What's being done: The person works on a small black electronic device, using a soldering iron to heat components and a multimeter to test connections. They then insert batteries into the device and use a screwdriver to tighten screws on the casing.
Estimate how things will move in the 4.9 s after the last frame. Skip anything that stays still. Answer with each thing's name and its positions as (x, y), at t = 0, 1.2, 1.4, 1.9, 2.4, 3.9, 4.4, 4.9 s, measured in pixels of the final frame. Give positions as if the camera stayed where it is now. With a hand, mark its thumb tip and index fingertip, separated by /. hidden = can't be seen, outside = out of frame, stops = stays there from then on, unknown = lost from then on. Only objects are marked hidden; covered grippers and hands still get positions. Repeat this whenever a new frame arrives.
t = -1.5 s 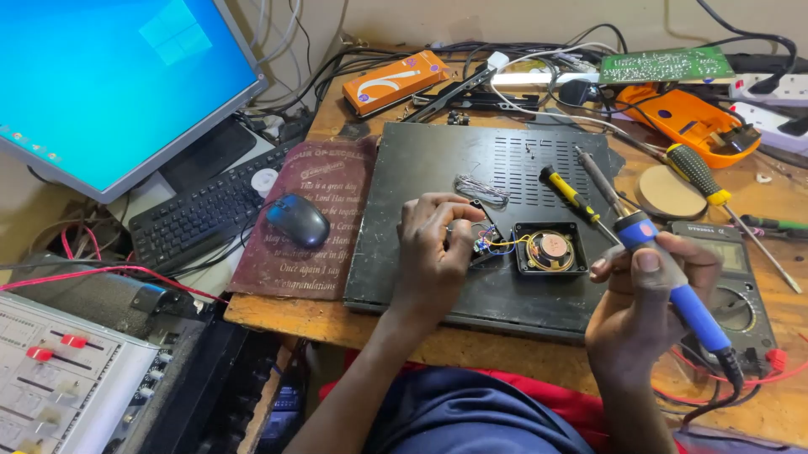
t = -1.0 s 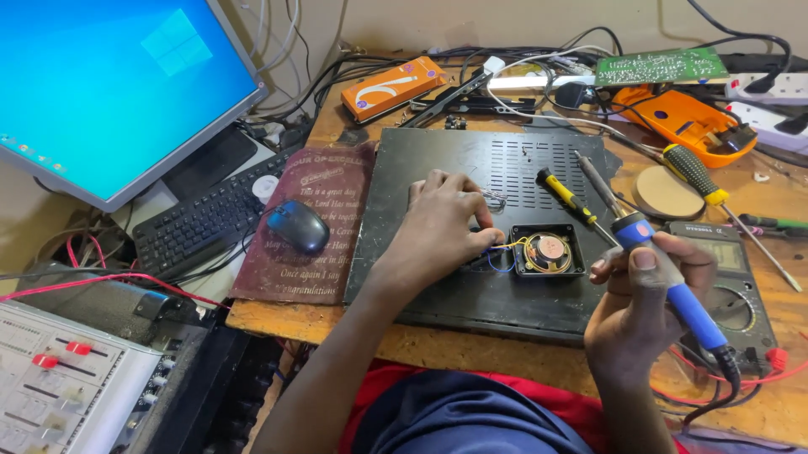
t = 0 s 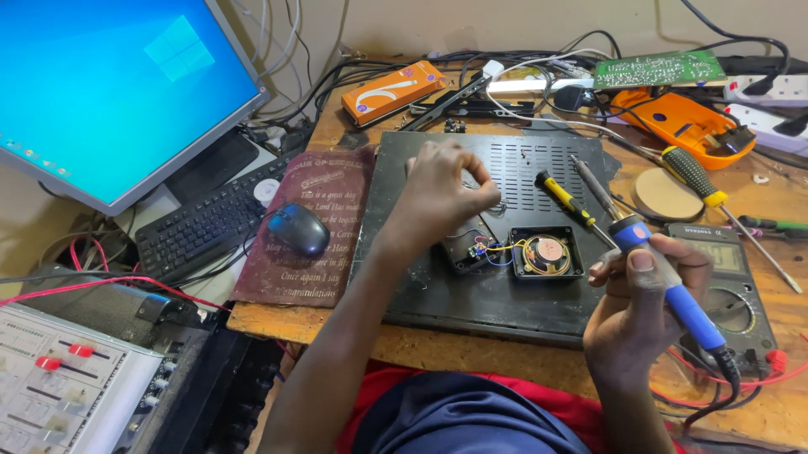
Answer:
blue soldering iron: (645, 252) (626, 250) (574, 238) (555, 243) (557, 244) (719, 264) stops
black casing half with speaker: (544, 253) (544, 253) (544, 253) (544, 253) (544, 253) (553, 253) (552, 213) (518, 207)
hollow black casing half: (466, 245) (469, 228) (469, 225) (460, 223) (460, 223) (461, 244) stops
left hand: (494, 194)/(482, 199) (486, 261)/(485, 250) (495, 252)/(490, 251) (497, 254)/(501, 252) (499, 257)/(501, 254) (570, 305)/(559, 218) (529, 251)/(542, 192) (491, 214)/(525, 173)
right hand: (643, 255)/(658, 247) (608, 251)/(635, 244) (532, 253)/(576, 228) (518, 253)/(553, 229) (518, 254)/(556, 232) (694, 274)/(730, 261) stops

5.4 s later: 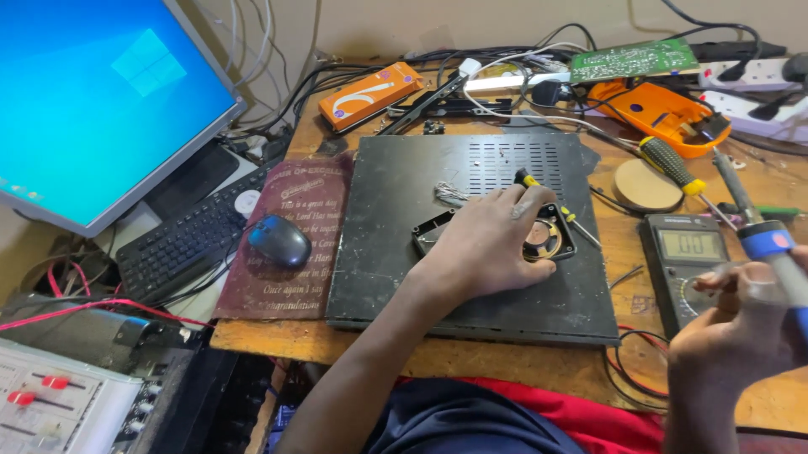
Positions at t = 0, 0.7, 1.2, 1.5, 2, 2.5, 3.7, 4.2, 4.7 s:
blue soldering iron: (779, 262) outside outside outside outside outside stops
black casing half with speaker: (545, 235) (624, 233) (624, 233) (624, 233) (624, 233) (624, 233) (533, 247) (531, 247) (527, 244)
hollow black casing half: (432, 235) (432, 235) (432, 235) (432, 235) (432, 235) (432, 235) (449, 247) (453, 258) (458, 233)
small blue circuit board with wires: (457, 258) (457, 258) (457, 258) (457, 258) (457, 258) (457, 258) (468, 253) (463, 257) (484, 261)
left hand: (553, 266)/(554, 200) (601, 286)/(616, 225) (656, 300)/(675, 272) (672, 293)/(689, 265) (659, 298)/(676, 272) (652, 289)/(670, 264) (469, 258)/(468, 231) (483, 274)/(478, 267) (484, 262)/(483, 257)
right hand: (753, 272)/(778, 256) outside outside outside outside outside (550, 279)/(558, 231) (548, 279)/(555, 233) (493, 271)/(490, 251)

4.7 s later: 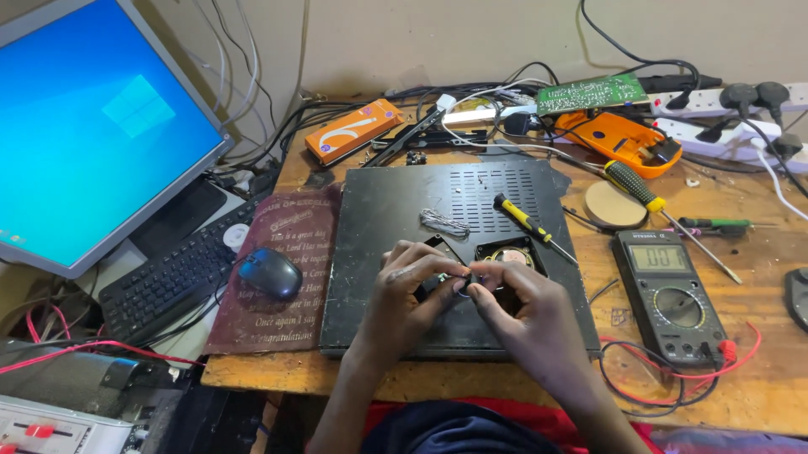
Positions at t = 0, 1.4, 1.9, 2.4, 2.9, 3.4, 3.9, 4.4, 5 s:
small blue circuit board with wires: (465, 281) (439, 278) (439, 278) (439, 278) (441, 278) stops
red multimeter lead: (663, 367) (663, 367) (754, 288) (684, 233) (607, 236) (545, 269) (531, 291) stops
black multimeter lead: (625, 391) (625, 391) (597, 382) (604, 380) (600, 275) (513, 256) (487, 284) (486, 284) (479, 287)
left hand: (463, 282)/(462, 278) (620, 315)/(630, 301) (603, 295)/(609, 280) (623, 285)/(621, 267) (576, 241)/(580, 225) (478, 259)/(468, 235) (471, 282)/(472, 276) (474, 275)/(473, 266) (476, 280)/(476, 274)
right hand: (472, 290)/(468, 271) (744, 318)/(764, 298) (744, 298)/(759, 268) (681, 242)/(680, 215) (591, 237)/(584, 212) (504, 270)/(506, 256) (500, 296)/(500, 294) (498, 297)/(495, 292) (491, 292)/(481, 286)

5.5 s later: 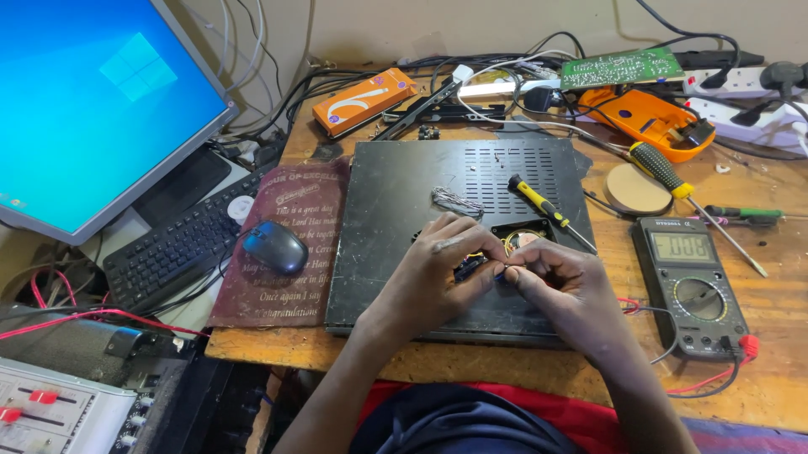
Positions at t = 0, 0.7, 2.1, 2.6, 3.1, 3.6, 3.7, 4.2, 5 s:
red multimeter lead: (627, 303) (531, 294) (535, 280) (627, 300) (614, 300) (501, 264) (498, 265) stops
black multimeter lead: (508, 271) (512, 283) (666, 330) (668, 329) (495, 304) (498, 301) (500, 302) (501, 300) (501, 293)
left hand: (502, 269)/(501, 260) (493, 266)/(487, 266) (492, 269)/(491, 261) (487, 274)/(494, 270) (467, 301)/(468, 298) (477, 300)/(478, 295) (478, 302)/(480, 295) (481, 299)/(483, 294) (483, 286)/(486, 285)
right hand: (503, 268)/(497, 269) (503, 285)/(500, 277) (504, 275)/(497, 271) (502, 289)/(499, 285) (520, 269)/(516, 262) (505, 274)/(505, 263) (507, 279)/(502, 263) (501, 277)/(513, 264) (498, 276)/(512, 266)

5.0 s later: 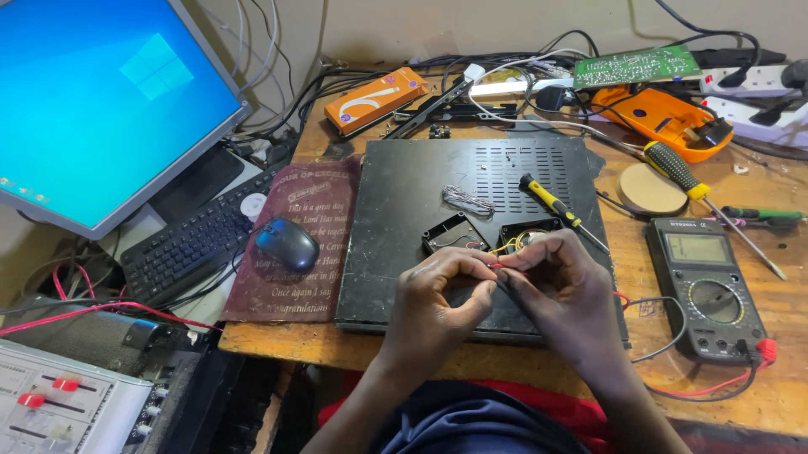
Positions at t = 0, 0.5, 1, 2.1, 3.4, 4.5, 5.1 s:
red multimeter lead: (500, 266) (510, 273) (526, 286) (487, 284) (509, 278) stops
black multimeter lead: (508, 291) (508, 295) (517, 316) (496, 300) (492, 286) stops
left hand: (490, 285)/(493, 283) (486, 280)/(491, 277) (474, 288)/(480, 286) (470, 292)/(475, 288) (479, 284)/(477, 282) (484, 285)/(476, 266) (480, 279)/(472, 257)
right hand: (505, 276)/(520, 265) (499, 280)/(517, 255) (563, 245)/(572, 217) (494, 294)/(483, 282) (491, 291)/(494, 277) (493, 285)/(514, 257) (491, 283)/(515, 251)

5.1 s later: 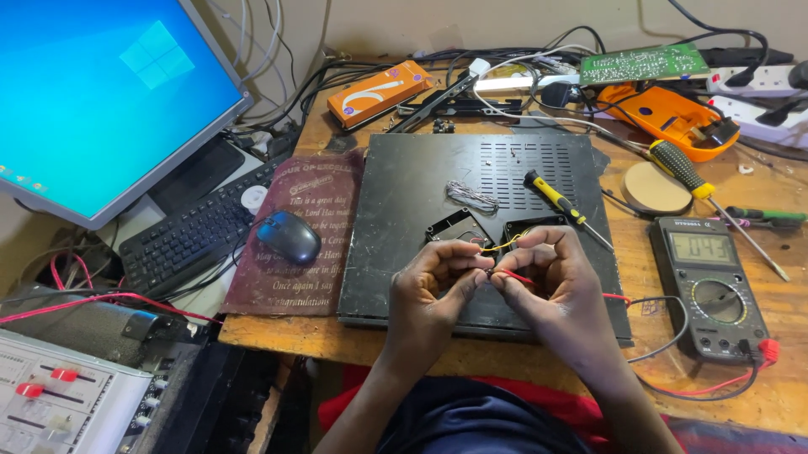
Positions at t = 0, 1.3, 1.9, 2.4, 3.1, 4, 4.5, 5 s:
red multimeter lead: (515, 276) (520, 283) (513, 279) (506, 282) (505, 277) (534, 281) (637, 241) (594, 190)
black multimeter lead: (495, 284) (498, 284) (501, 289) (502, 290) (502, 290) (506, 283) (547, 315) (547, 315)
left hand: (487, 276)/(479, 254) (487, 258)/(479, 241) (489, 255)/(476, 238) (490, 255)/(477, 240) (488, 256)/(477, 240) (475, 244)/(474, 232) (450, 256)/(446, 242) (458, 294)/(440, 211)
right hand: (497, 281)/(521, 249) (485, 295)/(514, 288) (525, 282)/(520, 282) (514, 283)/(510, 287) (512, 278)/(515, 285) (518, 293)/(503, 274) (635, 260)/(634, 231) (560, 280)/(549, 206)

